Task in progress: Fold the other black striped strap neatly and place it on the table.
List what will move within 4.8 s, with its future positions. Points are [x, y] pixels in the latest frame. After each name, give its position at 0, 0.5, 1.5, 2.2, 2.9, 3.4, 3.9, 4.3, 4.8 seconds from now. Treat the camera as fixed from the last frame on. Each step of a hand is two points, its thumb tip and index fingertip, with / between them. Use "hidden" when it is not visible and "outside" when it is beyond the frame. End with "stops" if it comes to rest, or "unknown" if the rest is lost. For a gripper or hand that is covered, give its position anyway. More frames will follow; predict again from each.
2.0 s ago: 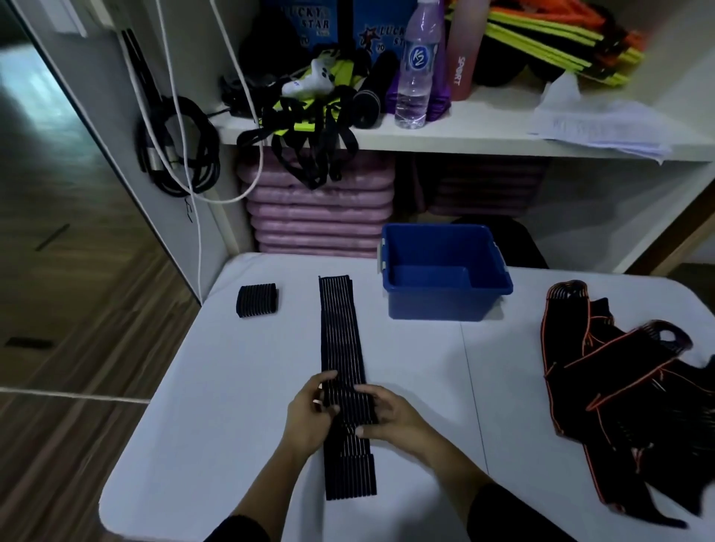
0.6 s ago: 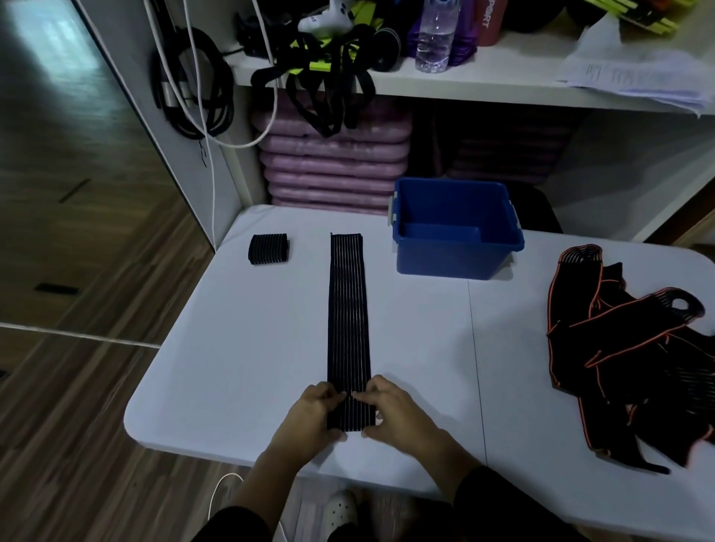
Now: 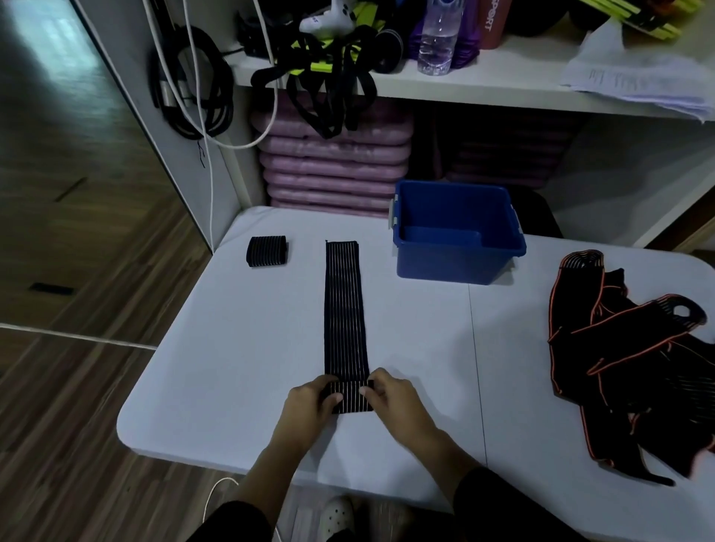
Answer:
black striped strap: [345, 327] [347, 327] [340, 322] [328, 313] [327, 311] [339, 317] [341, 311] stops
left hand: [337, 391]/[336, 375] [345, 409]/[342, 379] [344, 390]/[336, 352] [330, 354]/[325, 352] [332, 345]/[323, 332] [329, 330]/[323, 313] [324, 327]/[328, 317] [326, 308]/[325, 305] [327, 309]/[327, 298]
right hand: [360, 388]/[365, 388] [357, 409]/[356, 384] [355, 387]/[354, 351] [349, 337]/[352, 333] [347, 346]/[342, 328] [347, 323]/[350, 309] [350, 328]/[348, 313] [344, 312]/[354, 289] [345, 320]/[346, 287]

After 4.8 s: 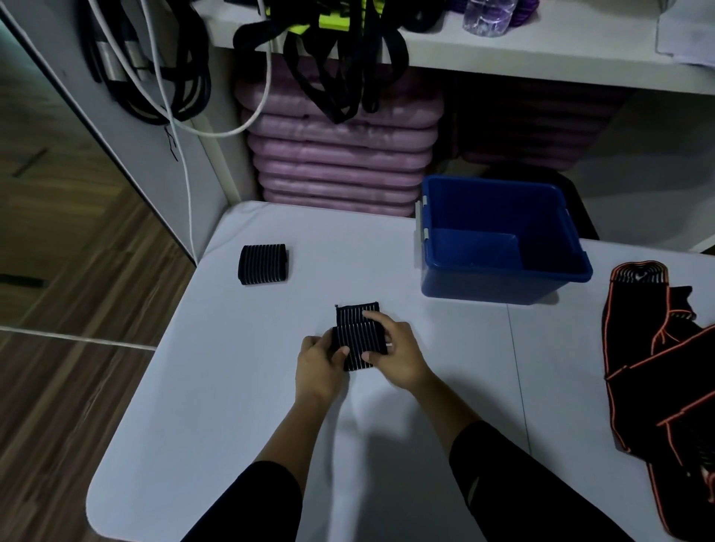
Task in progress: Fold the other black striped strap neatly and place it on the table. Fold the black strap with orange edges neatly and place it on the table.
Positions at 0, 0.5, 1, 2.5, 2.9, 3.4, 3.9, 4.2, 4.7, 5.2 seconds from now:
black striped strap: [360, 338] [362, 345] [364, 340] [326, 264] stops
black strap with orange edges: [676, 378] [676, 378] [676, 378] [676, 378] [676, 378] [676, 378] [690, 369] [669, 376] [662, 380] [552, 336]
left hand: [342, 346]/[341, 329] [341, 362]/[346, 304] [348, 343]/[347, 314] [311, 262]/[308, 252] [415, 338]/[414, 326] [654, 392]/[647, 377] [649, 379]/[632, 380] [641, 406]/[636, 411] [626, 419]/[658, 403] [563, 373]/[587, 304]
right hand: [365, 357]/[364, 315] [373, 366]/[372, 326] [374, 350]/[380, 312] [343, 267]/[358, 250] [464, 348]/[468, 340] outside [675, 407]/[652, 403] [659, 428]/[655, 421] [665, 448]/[670, 412] [616, 389]/[634, 319]

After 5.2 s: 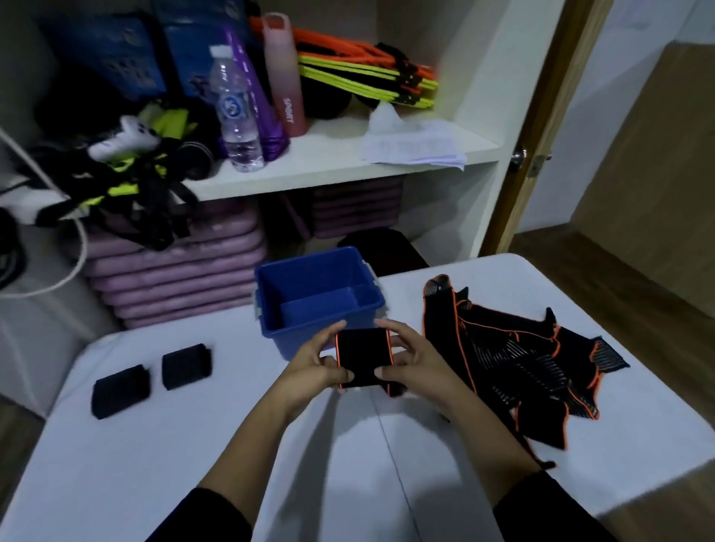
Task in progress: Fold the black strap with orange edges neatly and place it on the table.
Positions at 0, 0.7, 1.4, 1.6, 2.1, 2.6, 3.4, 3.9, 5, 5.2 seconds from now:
black strap with orange edges: [363, 355] [188, 317] [231, 431] [240, 446] [243, 457] [242, 470] stops
black strap with orange edges: [445, 333] [445, 333] [445, 333] [445, 333] [445, 333] [445, 333] [446, 353] [445, 359] [304, 406] [258, 412]
left hand: [347, 379]/[350, 325] [173, 338]/[160, 289] [237, 524]/[243, 469] [247, 537]/[240, 486] [251, 520]/[246, 485] [327, 440]/[336, 429] [443, 356]/[435, 334] [443, 339]/[436, 320] [291, 396]/[272, 338] [242, 410]/[224, 352]
right hand: [379, 375]/[372, 325] [202, 328]/[196, 281] [264, 517]/[255, 455] [262, 534]/[263, 473] [278, 517]/[276, 488] [383, 418]/[385, 402] [458, 354]/[456, 330] [453, 341]/[451, 319] [303, 383]/[293, 319] [257, 396]/[247, 332]

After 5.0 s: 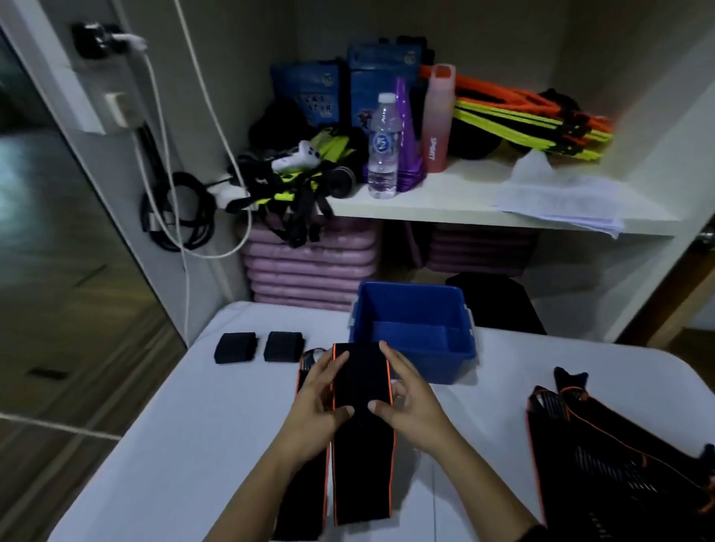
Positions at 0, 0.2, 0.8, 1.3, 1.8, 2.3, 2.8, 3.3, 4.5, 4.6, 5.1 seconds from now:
black strap with orange edges: [362, 425] [322, 410] [309, 393] [308, 425] [309, 438] [302, 443] [303, 446] [307, 441] [314, 429] [313, 429] [315, 436]
left hand: [353, 410]/[352, 351] [310, 403]/[312, 348] [294, 417]/[297, 379] [284, 458]/[287, 420] [288, 460]/[294, 440] [274, 501]/[284, 486] [274, 541]/[282, 522] [284, 385]/[283, 384] [304, 377]/[309, 355] [303, 373]/[308, 350] [311, 388]/[312, 365]
right hand: [367, 403]/[376, 340] [326, 397]/[336, 337] [312, 409]/[321, 359] [313, 452]/[328, 411] [311, 468]/[312, 448] [311, 500]/[304, 487] [312, 532]/[308, 521] [323, 387]/[333, 383] [324, 382]/[325, 356] [324, 383]/[324, 356] [320, 394]/[329, 366]

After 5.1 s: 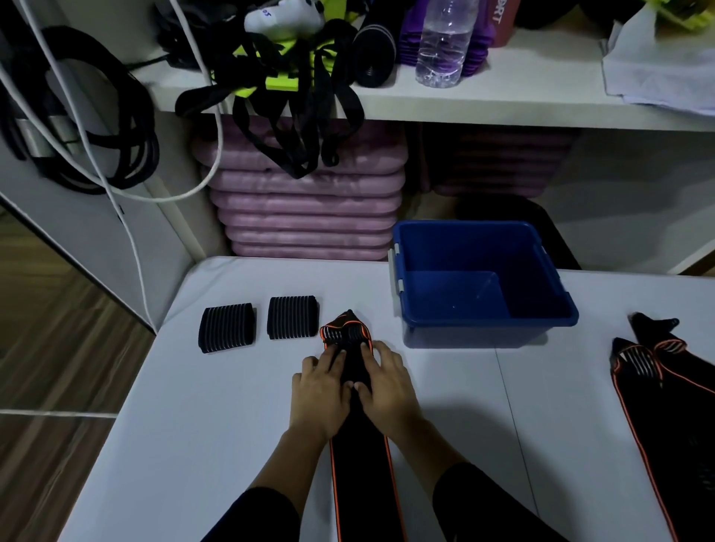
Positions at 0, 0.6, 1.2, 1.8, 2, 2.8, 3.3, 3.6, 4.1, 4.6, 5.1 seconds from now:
black strap with orange edges: [361, 436] [361, 436] [357, 431] [357, 432] [357, 429] [355, 423] [349, 432] [347, 428] [347, 419] [348, 429] [349, 423]
black strap with orange edges: [361, 434] [362, 458] [363, 467] [361, 465] [360, 459] [356, 444] [351, 450] [349, 442] [349, 430] [350, 436] [350, 429]
left hand: [347, 375]/[342, 342] [356, 512]/[364, 490] outside outside/[354, 540] outside [352, 536]/[353, 509] [351, 520]/[348, 532] [338, 487]/[341, 481] [347, 496]/[338, 455] [343, 469]/[333, 450] [330, 459]/[323, 442]
right hand: [359, 380]/[363, 340] [384, 519]/[376, 492] outside outside outside/[382, 534] [392, 526]/[375, 503] [383, 510]/[381, 483] [378, 483]/[372, 467] [378, 491]/[366, 447] [376, 452]/[373, 438] [369, 449]/[353, 431]

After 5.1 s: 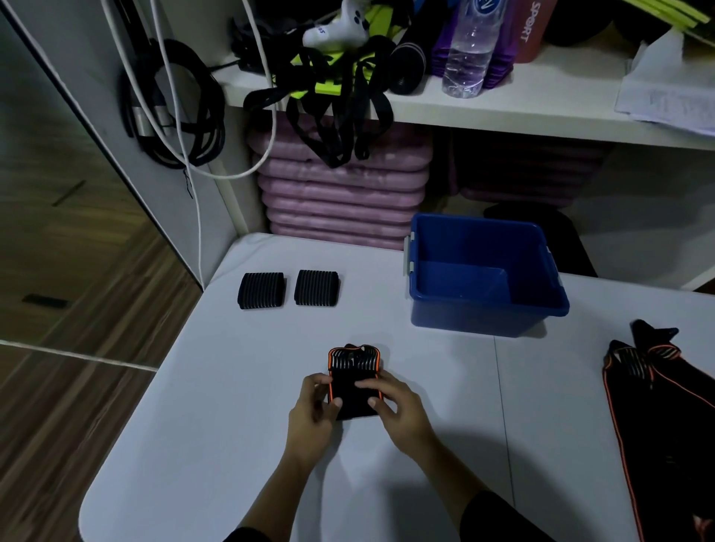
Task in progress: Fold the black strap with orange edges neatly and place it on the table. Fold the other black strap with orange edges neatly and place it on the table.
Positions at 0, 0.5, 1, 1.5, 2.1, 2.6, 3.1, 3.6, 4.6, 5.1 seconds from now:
black strap with orange edges: [355, 381] [347, 376] [249, 321] [228, 330] stops
black strap with orange edges: [355, 381] [347, 376] [249, 321] [228, 330] stops
black strap with orange edges: [646, 447] [646, 447] [646, 447] [646, 447] [646, 447] [646, 447] [625, 459] [597, 459] [418, 439] [372, 413]
left hand: [336, 401]/[331, 387] [329, 398]/[330, 382] [227, 340]/[229, 323] [205, 338]/[211, 324] [235, 367]/[240, 362] [448, 419]/[458, 420] [654, 498]/[648, 462] [626, 493]/[616, 444] [422, 457]/[424, 420] [364, 442]/[365, 396]
right hand: [369, 398]/[357, 381] [360, 391]/[344, 374] [260, 340]/[243, 324] [230, 347]/[223, 319] [273, 369]/[280, 344] [488, 439]/[497, 416] [678, 510]/[671, 479] [653, 508]/[653, 466] [451, 468]/[444, 426] [394, 450]/[391, 412]

